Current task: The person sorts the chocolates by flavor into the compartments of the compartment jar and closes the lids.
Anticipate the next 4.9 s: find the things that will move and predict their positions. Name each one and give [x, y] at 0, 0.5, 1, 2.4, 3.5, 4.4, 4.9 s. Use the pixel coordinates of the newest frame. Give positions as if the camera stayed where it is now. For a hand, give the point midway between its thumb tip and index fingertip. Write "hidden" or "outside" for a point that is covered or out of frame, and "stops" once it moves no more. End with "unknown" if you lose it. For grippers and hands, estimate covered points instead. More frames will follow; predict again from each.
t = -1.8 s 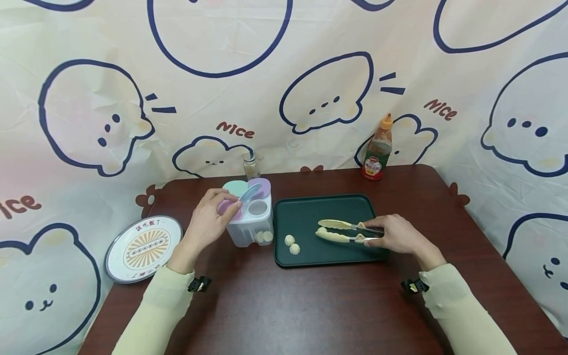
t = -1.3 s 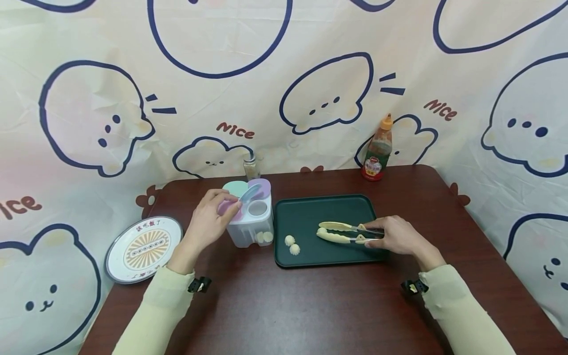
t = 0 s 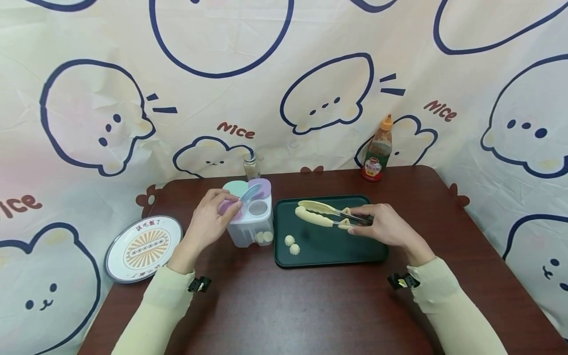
metal tongs with pale yellow tips: [342, 217] [325, 211] [310, 210] [313, 210] [324, 230] stops
white chocolate ball: [300, 211] [282, 203] [265, 202] hidden hidden hidden hidden
right hand: [342, 220] [325, 215] [310, 213] [313, 214] [323, 232] stops

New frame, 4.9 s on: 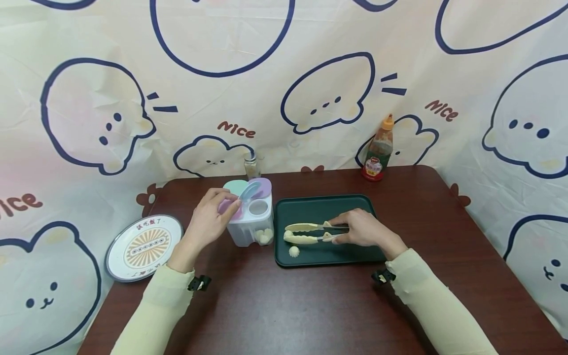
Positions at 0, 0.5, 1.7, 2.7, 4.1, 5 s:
metal tongs with pale yellow tips: [324, 231] [326, 223] [308, 205] [312, 209] [331, 240] [333, 238]
white chocolate ball: [288, 235] [285, 224] [262, 202] hidden hidden hidden
right hand: [324, 233] [326, 226] [308, 209] [313, 213] [329, 242] [331, 239]

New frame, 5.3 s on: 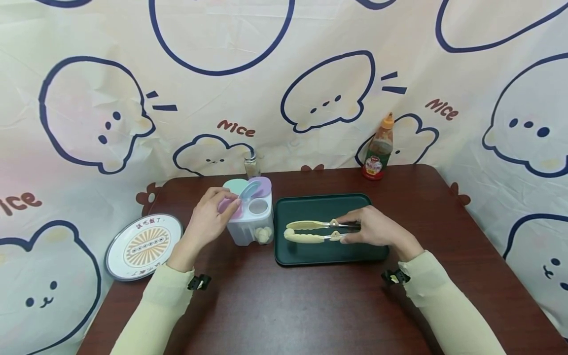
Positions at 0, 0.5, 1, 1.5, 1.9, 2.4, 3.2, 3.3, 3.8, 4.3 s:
metal tongs with pale yellow tips: [332, 230] [326, 213] [317, 205] [307, 203] [305, 204] [314, 204] [348, 201] [351, 201] [370, 200] [386, 201]
white chocolate ball: [289, 234] [280, 212] [270, 202] [262, 202] [262, 225] stops
right hand: [331, 232] [327, 217] [317, 208] [307, 206] [305, 206] [314, 206] [347, 203] [350, 203] [367, 203] [383, 203]

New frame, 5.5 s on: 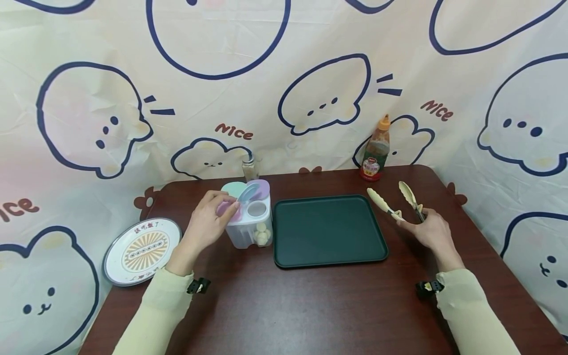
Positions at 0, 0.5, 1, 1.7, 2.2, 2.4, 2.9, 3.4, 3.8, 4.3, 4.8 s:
right hand: [406, 215] [405, 220] [405, 223] [407, 218] [406, 211] [403, 208] [382, 201] [353, 195] [333, 194] [317, 193] [295, 191]

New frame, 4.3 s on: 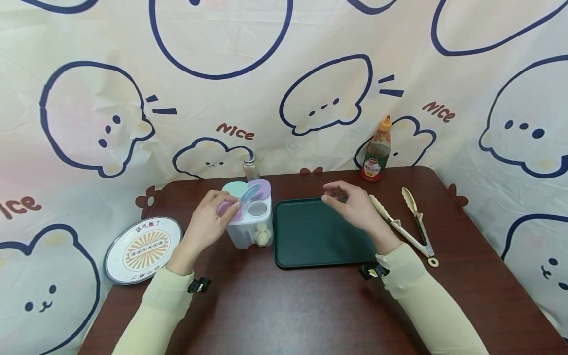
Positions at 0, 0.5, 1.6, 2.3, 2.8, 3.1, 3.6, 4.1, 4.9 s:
light blue jar compartment lid: [250, 193] [250, 193] [250, 193] [251, 193] [252, 194] [253, 198] [254, 204] [255, 209] [255, 209]
right hand: [318, 193] [296, 191] [264, 190] [254, 188] [254, 189] [256, 191] [260, 198] [258, 205] [257, 206]

